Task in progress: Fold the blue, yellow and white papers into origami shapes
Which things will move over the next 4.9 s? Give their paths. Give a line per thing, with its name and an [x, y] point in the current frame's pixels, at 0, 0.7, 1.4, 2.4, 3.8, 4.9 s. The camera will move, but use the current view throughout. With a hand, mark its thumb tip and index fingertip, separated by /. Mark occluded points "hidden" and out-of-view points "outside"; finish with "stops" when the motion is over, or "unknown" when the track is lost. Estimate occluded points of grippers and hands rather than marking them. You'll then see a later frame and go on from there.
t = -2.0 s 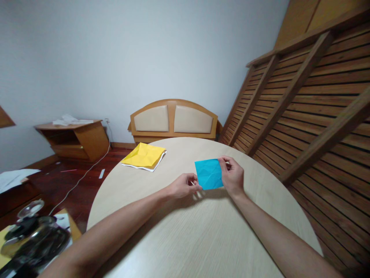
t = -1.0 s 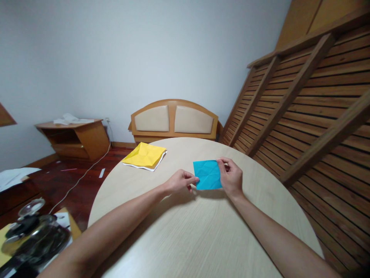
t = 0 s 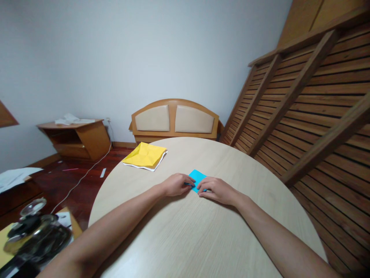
left hand: [191, 187]/[197, 188] [187, 187]/[191, 193] [193, 189]/[197, 178] [190, 182]/[192, 173] [187, 182]/[191, 173] [192, 189]/[193, 188]
right hand: [198, 195]/[198, 196] [202, 197]/[198, 197] [208, 198]/[202, 203] [207, 199]/[202, 202] [206, 199]/[202, 203] [204, 196]/[199, 190]

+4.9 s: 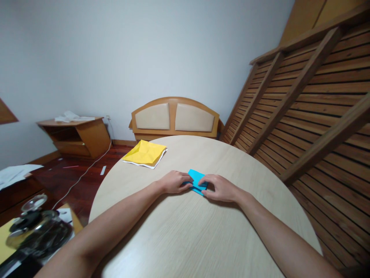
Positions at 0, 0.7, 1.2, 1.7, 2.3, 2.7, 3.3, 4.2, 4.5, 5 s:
blue paper: [197, 181] [200, 182] [201, 188] [199, 192] [200, 192] [197, 194] [198, 201] [193, 185] [194, 184] [194, 182]
left hand: [192, 186]/[193, 185] [190, 172]/[191, 171] [193, 178]/[192, 176] [189, 178]/[194, 178] [194, 178]/[195, 179] [194, 177]/[195, 175] [198, 179]/[197, 182] [185, 175]/[186, 171] [187, 177]/[189, 176] [189, 184]/[193, 175]
right hand: [203, 193]/[198, 187] [207, 168]/[207, 167] [209, 166]/[210, 165] [213, 171]/[210, 169] [214, 166]/[210, 162] [204, 169]/[207, 160] [199, 174]/[201, 162] [193, 206]/[187, 184] [197, 204]/[190, 184] [202, 201]/[194, 186]

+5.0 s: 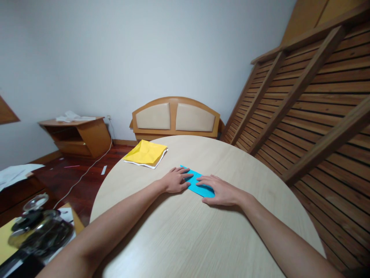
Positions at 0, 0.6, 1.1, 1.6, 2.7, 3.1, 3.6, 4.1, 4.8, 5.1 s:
left hand: [190, 184]/[194, 176] [190, 181]/[188, 169] [184, 172]/[184, 164] [191, 189]/[193, 174] [191, 189]/[194, 176] [191, 186]/[193, 176] [190, 189]/[193, 176] [190, 189]/[195, 175] [193, 189]/[198, 181] [192, 189]/[197, 182]
right hand: [204, 202]/[195, 186] [195, 197]/[190, 182] [194, 198]/[190, 183] [202, 201]/[196, 182] [217, 197]/[205, 186] [216, 191]/[210, 186] [210, 179]/[212, 185] [207, 176]/[204, 172] [200, 183]/[198, 179] [196, 187]/[196, 176]

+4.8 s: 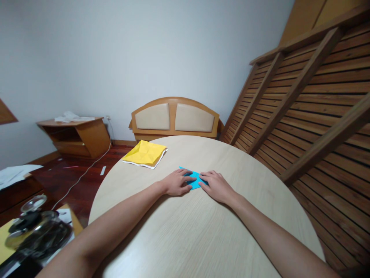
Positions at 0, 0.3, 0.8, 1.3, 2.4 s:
blue paper: [195, 180] [196, 181] [196, 183] [199, 182] [201, 185]
right hand: [199, 183]/[197, 179] [195, 187]/[195, 176] [193, 193]/[196, 175] [210, 180]/[210, 171] [206, 178]/[200, 176]

